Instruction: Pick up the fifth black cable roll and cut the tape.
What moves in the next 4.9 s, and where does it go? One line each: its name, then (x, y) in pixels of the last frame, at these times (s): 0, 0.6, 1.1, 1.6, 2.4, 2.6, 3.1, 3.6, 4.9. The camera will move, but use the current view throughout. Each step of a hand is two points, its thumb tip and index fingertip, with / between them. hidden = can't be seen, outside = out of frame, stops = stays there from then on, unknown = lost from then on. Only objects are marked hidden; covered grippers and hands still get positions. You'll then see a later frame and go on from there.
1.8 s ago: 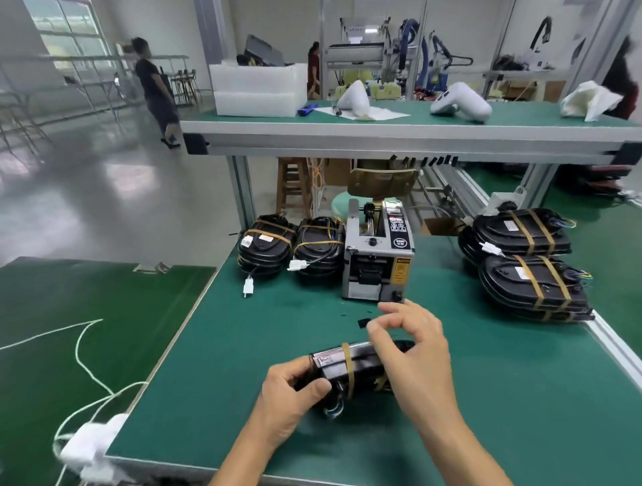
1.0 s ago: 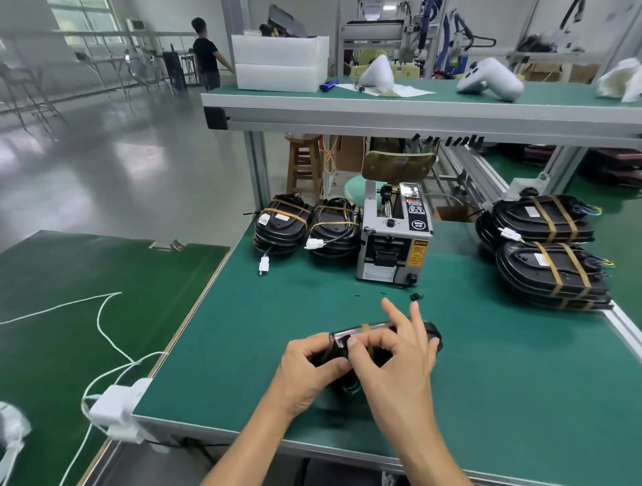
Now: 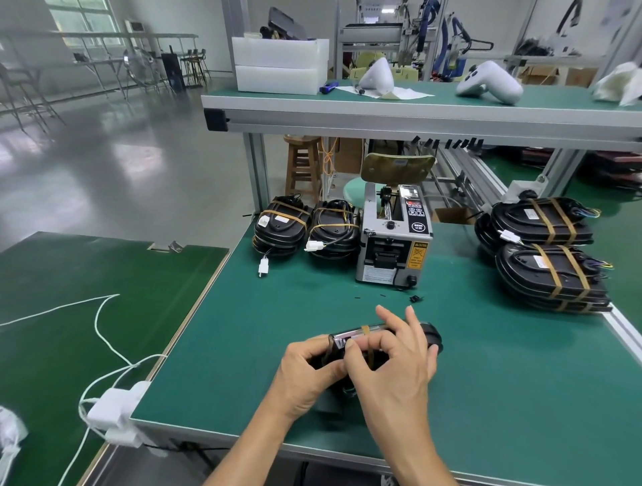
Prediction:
right hand: (347, 349)/(349, 360) (348, 348)/(351, 361) (350, 349)/(351, 356) (349, 348)/(353, 346) (344, 368)/(336, 342) (330, 370)/(333, 344) (340, 362)/(339, 338) (393, 315)/(386, 301) (388, 253)/(392, 257)

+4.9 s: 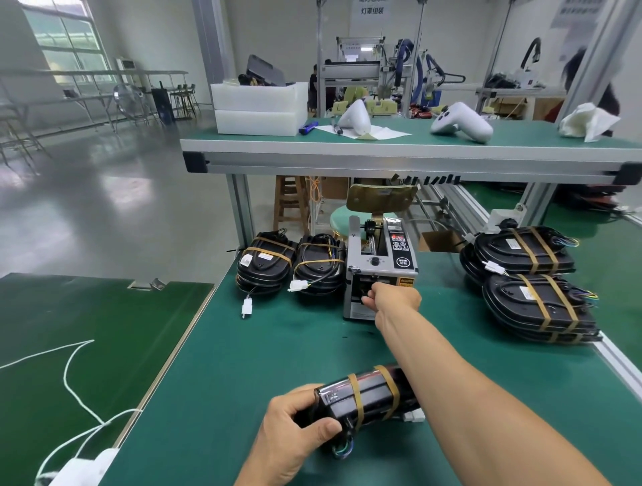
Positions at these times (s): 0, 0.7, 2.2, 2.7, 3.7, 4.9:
small black tape piece: hidden (409, 324) (406, 373) (402, 374) (401, 373) hidden
right hand: (374, 289)/(379, 293) (412, 324)/(418, 340) (409, 375)/(413, 389) (408, 378)/(413, 390) (403, 374)/(416, 384) (394, 370)/(413, 362)

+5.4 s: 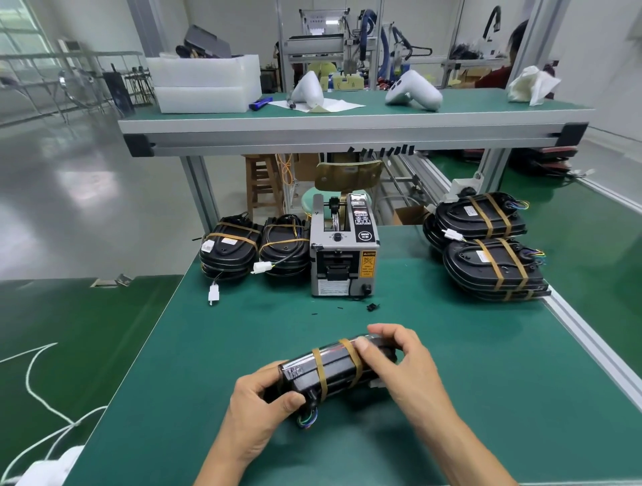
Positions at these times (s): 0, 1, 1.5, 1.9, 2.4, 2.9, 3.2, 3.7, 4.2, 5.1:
black oval unit with tan rubber bands: (335, 368) (303, 351) (310, 351) (311, 354) (309, 351) (308, 349) (310, 352) (310, 354) (313, 357) (314, 360)
small black tape piece: hidden hidden hidden hidden hidden hidden (350, 287) (360, 314) (368, 321) (360, 328)
left hand: (306, 387)/(308, 361) (302, 378)/(292, 344) (305, 379)/(294, 341) (306, 380)/(295, 340) (304, 378)/(293, 342) (303, 376)/(293, 342) (304, 378)/(293, 341) (304, 383)/(296, 343) stops
right hand: (364, 342)/(367, 330) (303, 334)/(299, 291) (346, 273)/(349, 263) (344, 272)/(340, 268) (341, 266)/(337, 268) (344, 264)/(338, 265) (353, 279)/(352, 282) (362, 315)/(366, 329) (370, 323)/(364, 328) (361, 329)/(365, 342)

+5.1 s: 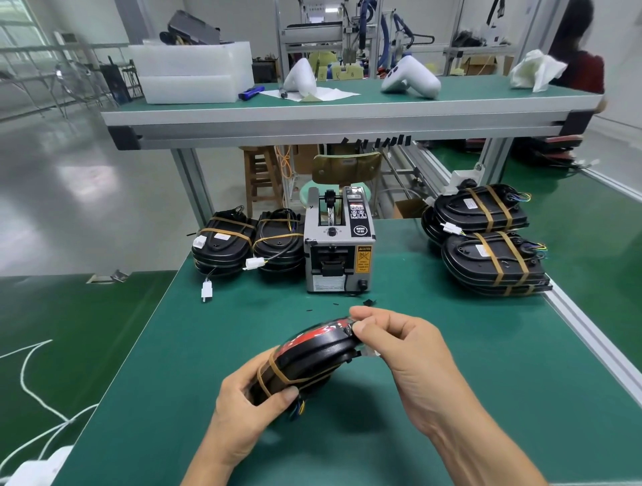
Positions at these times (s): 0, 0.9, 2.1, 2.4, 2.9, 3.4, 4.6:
right hand: (352, 328)/(357, 343) (351, 330)/(351, 342) (354, 336)/(353, 342) (355, 335)/(354, 342) (352, 335)/(357, 343) (354, 337)/(355, 319) (334, 343)/(344, 311)

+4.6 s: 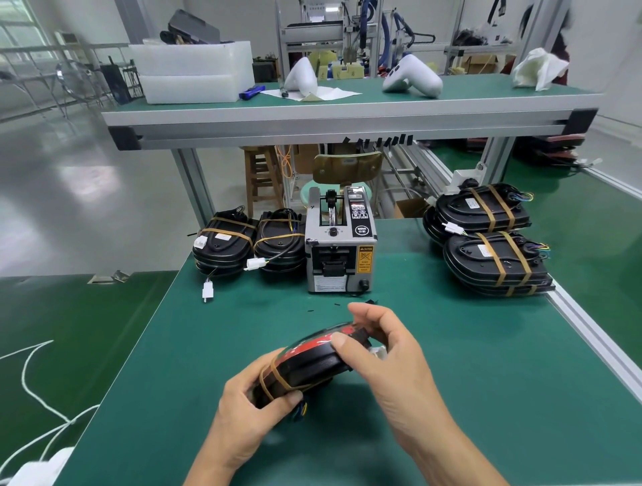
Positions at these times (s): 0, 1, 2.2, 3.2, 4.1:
black oval unit with tan rubber bands: (309, 365) (319, 357) (294, 353) stops
left hand: (303, 391)/(294, 349) (315, 397)/(304, 350) (294, 377)/(280, 338) (282, 401)/(263, 356) (285, 397)/(264, 360)
right hand: (336, 345)/(346, 312) (326, 346)/(325, 311) (275, 310)/(277, 291) (347, 267)/(337, 270) (340, 260)/(345, 264)

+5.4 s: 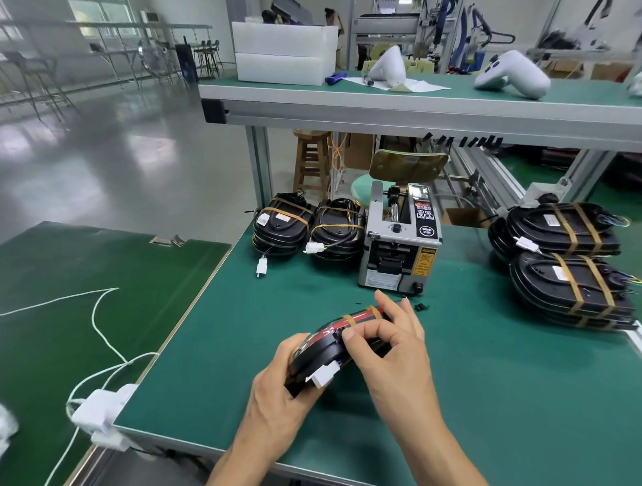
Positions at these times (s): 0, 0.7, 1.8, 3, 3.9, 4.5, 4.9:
right hand: (344, 333)/(342, 336) (347, 334)/(346, 341) (343, 337)/(347, 328) (347, 339)/(354, 342) (347, 333)/(356, 334) (350, 328)/(362, 325) (328, 336)/(363, 316)

